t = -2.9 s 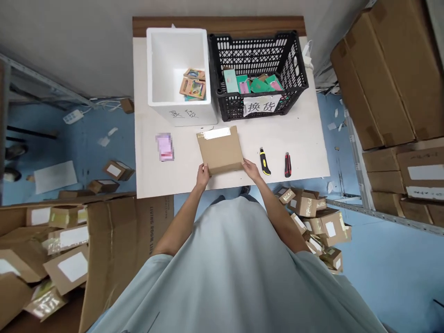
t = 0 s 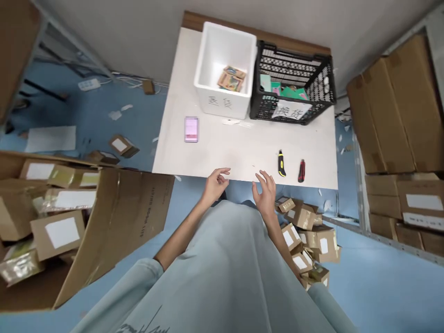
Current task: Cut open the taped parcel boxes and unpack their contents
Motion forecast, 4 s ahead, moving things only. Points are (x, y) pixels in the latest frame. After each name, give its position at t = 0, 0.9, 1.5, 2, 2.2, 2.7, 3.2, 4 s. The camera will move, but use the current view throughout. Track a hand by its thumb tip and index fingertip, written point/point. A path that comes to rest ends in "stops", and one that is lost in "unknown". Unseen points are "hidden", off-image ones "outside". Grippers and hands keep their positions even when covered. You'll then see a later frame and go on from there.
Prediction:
taped parcel with several white labels: (59, 235) (59, 235) (59, 235) (59, 235) (53, 239) (39, 246) outside (188, 156)
left hand: (226, 181)/(230, 171) (150, 223)/(144, 219) (61, 276)/(56, 268) (51, 269)/(47, 270) (48, 260)/(47, 263) (49, 259)/(52, 259) (8, 278)/(48, 262) (195, 174)/(194, 183)
right hand: (254, 183)/(252, 175) (165, 182)/(160, 180) (77, 229)/(74, 226) (40, 241)/(46, 230) (45, 236)/(53, 220) (23, 241)/(39, 225) outside (206, 137)/(211, 136)

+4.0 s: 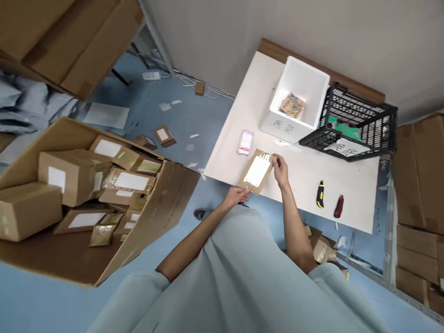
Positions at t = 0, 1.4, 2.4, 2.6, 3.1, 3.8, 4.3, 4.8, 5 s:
taped parcel with several white labels: (257, 172) (265, 176) stops
taped parcel with narrow white label: (29, 210) (29, 210) (30, 218) (42, 219) (40, 208) (39, 213) (39, 205) (178, 171) (233, 184)
left hand: (253, 188)/(248, 196) (76, 235)/(92, 229) (56, 203)/(27, 208) (69, 212)/(43, 212) (58, 228)/(52, 235) (56, 229)/(51, 234) (43, 235)/(40, 232) (159, 200)/(167, 188) (208, 211)/(215, 204)
right hand: (273, 158)/(271, 155) (93, 200)/(101, 191) (11, 211)/(38, 196) (13, 214)/(44, 198) (42, 194)/(61, 186) (6, 220)/(41, 206) (29, 194)/(55, 187) (180, 161)/(198, 152) (249, 175)/(259, 165)

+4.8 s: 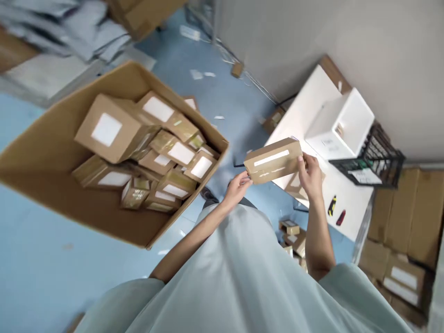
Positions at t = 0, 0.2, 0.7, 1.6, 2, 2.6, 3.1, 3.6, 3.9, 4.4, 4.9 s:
taped parcel with narrow white label: (273, 161) (317, 184) (333, 197) (328, 189) stops
taped parcel with wide white label: (185, 129) (185, 129) (185, 129) (185, 129) (185, 129) (185, 129) (185, 129) (183, 128) (190, 131) (204, 136) (276, 180)
left hand: (252, 182)/(253, 172) (295, 201)/(294, 196) (338, 218)/(330, 215) (265, 190)/(261, 189) (182, 201)/(182, 198) (160, 192)/(160, 191) (174, 182)/(173, 182) (175, 142)/(172, 139) (172, 143)/(170, 140) (185, 156)/(183, 154) unknown
right hand: (298, 158)/(297, 151) (343, 183)/(338, 176) (345, 187)/(339, 182) (287, 181)/(278, 174) (212, 179)/(210, 174) (191, 168)/(191, 165) (204, 158)/(203, 157) (182, 142)/(188, 126) (186, 143)/(193, 129) (212, 159)/(224, 134) (273, 217)/(308, 195)

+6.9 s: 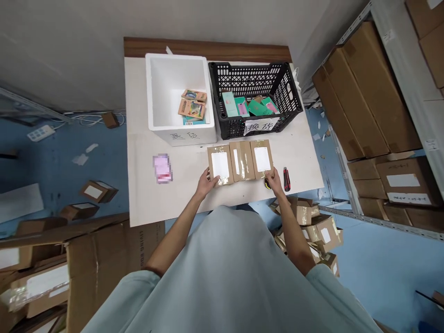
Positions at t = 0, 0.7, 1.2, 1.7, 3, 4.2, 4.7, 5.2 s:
taped parcel with several white labels: (220, 166) (227, 171) (211, 188) (211, 196) (213, 195) (210, 200) stops
left hand: (223, 175)/(213, 167) (227, 185)/(219, 183) (199, 197)/(195, 197) (189, 199)/(190, 195) (191, 210)/(193, 203) (188, 219)/(186, 206) (187, 204)/(191, 201) (187, 205)/(190, 204)

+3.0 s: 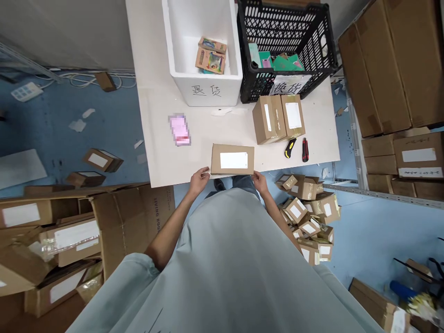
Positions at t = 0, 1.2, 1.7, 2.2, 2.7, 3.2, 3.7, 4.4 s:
taped parcel with several white labels: (232, 160) (229, 165) (231, 162) (230, 163) (229, 161) (227, 162) (239, 162) (219, 163)
left hand: (210, 173)/(211, 168) (208, 182)/(205, 170) (209, 164)/(211, 164) (207, 167)/(208, 168) (209, 166)/(207, 164) (206, 162)/(202, 160) (239, 177)/(239, 165) (197, 168)/(198, 167)
right hand: (251, 172)/(248, 171) (246, 176)/(247, 169) (251, 165)/(247, 167) (253, 168)/(250, 169) (248, 168)/(248, 166) (247, 162)/(249, 162) (264, 163)/(261, 166) (238, 163)/(237, 167)

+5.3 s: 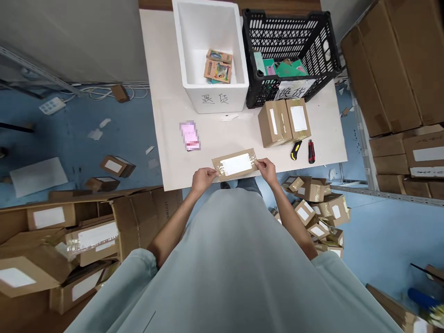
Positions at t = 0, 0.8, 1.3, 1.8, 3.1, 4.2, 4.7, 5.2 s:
taped parcel with several white labels: (235, 165) (240, 157) (244, 155) (239, 154) (239, 156) (254, 157) stops
taped parcel with narrow white label: (275, 123) (275, 123) (275, 123) (274, 120) (287, 110) stops
taped parcel with wide white label: (298, 119) (298, 119) (298, 119) (296, 117) (312, 104) stops
yellow and black utility knife: (296, 150) (296, 150) (296, 150) (296, 150) (297, 158) (250, 158) stops
left hand: (219, 174)/(216, 175) (220, 164)/(221, 166) (235, 150)/(232, 140) (272, 138)/(269, 133) (225, 154)/(217, 152) (243, 166)/(243, 157) stops
right hand: (255, 160)/(255, 164) (260, 157)/(260, 161) (284, 142)/(283, 143) (295, 131)/(298, 128) (294, 156)/(294, 155) (252, 162)/(250, 156) (252, 160)/(251, 157) (257, 156)/(250, 155)

